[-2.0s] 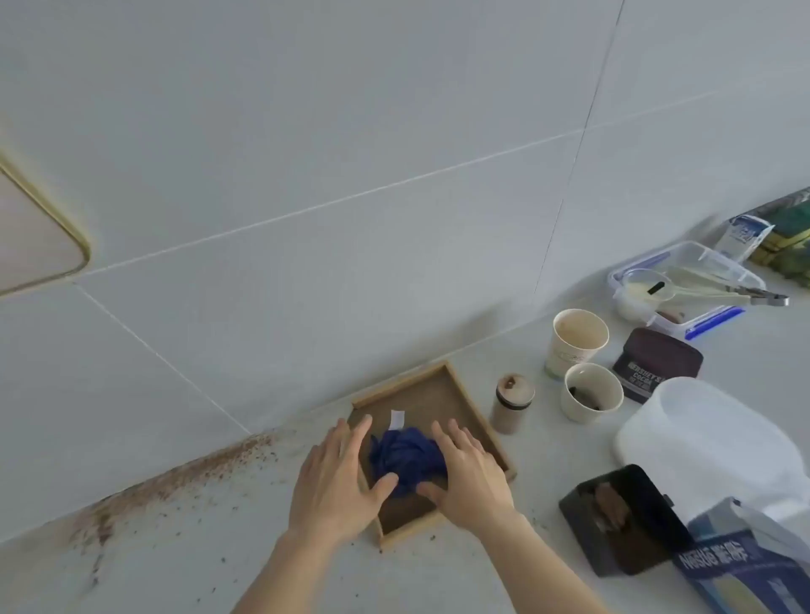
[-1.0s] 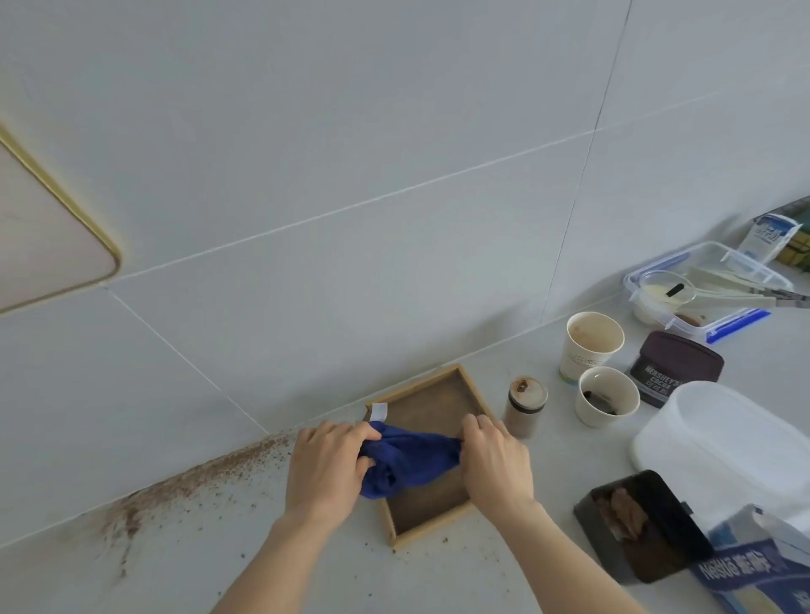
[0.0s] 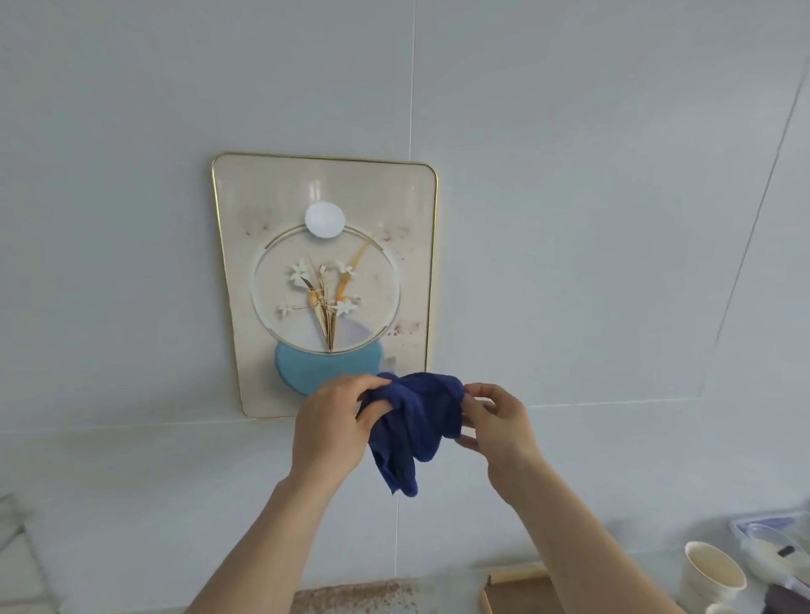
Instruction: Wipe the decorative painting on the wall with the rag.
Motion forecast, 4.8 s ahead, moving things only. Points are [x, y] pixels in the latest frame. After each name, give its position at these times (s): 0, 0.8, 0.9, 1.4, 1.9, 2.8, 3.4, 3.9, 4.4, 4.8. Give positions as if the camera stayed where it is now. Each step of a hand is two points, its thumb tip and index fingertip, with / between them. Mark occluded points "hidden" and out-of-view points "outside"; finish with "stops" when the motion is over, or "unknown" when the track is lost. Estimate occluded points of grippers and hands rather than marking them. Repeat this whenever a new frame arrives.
dark blue rag: [411, 419] [411, 355] [414, 338] [399, 336] [412, 293] [404, 364] [444, 389] [384, 291] [400, 325] [400, 268]
left hand: [384, 395]/[389, 381] [371, 343]/[361, 302] [374, 324]/[359, 281] [361, 307]/[356, 268] [358, 312]/[355, 268] [358, 311]/[356, 268] [358, 314]/[355, 267] [362, 318]/[345, 266] [362, 318]/[346, 266] [373, 304]/[346, 245]
right hand: [464, 401]/[458, 401] [419, 358]/[409, 331] [422, 348]/[411, 316] [390, 345]/[392, 337] [420, 300]/[407, 295] [413, 377]/[396, 362] [441, 371]/[437, 354] [390, 289]/[377, 272] [401, 302]/[392, 293] [394, 260]/[392, 242]

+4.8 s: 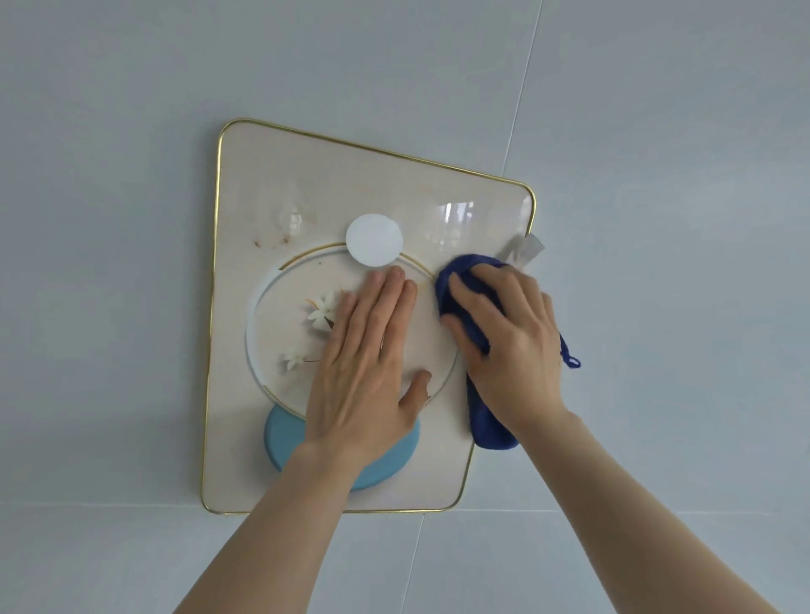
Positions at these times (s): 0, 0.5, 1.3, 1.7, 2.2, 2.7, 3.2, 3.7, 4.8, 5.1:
dark blue rag: [471, 323] [472, 309] [456, 390] [469, 432] [359, 315] [298, 286] [314, 320] [319, 304] [444, 353] [480, 487]
left hand: [419, 363]/[398, 279] [417, 363]/[396, 281] [419, 362]/[394, 278] [421, 366]/[400, 278] [325, 340]/[213, 240] [328, 339]/[218, 245] [323, 336]/[219, 246] [324, 341]/[215, 246] [328, 348]/[211, 248] [328, 347]/[220, 252]
right hand: [459, 309]/[461, 283] [477, 257]/[470, 238] [476, 373]/[446, 340] [462, 372]/[451, 351] [351, 255]/[334, 227] [273, 251]/[260, 247] [283, 282]/[271, 289] [304, 240]/[292, 246] [462, 328]/[430, 295] [480, 417]/[448, 399]

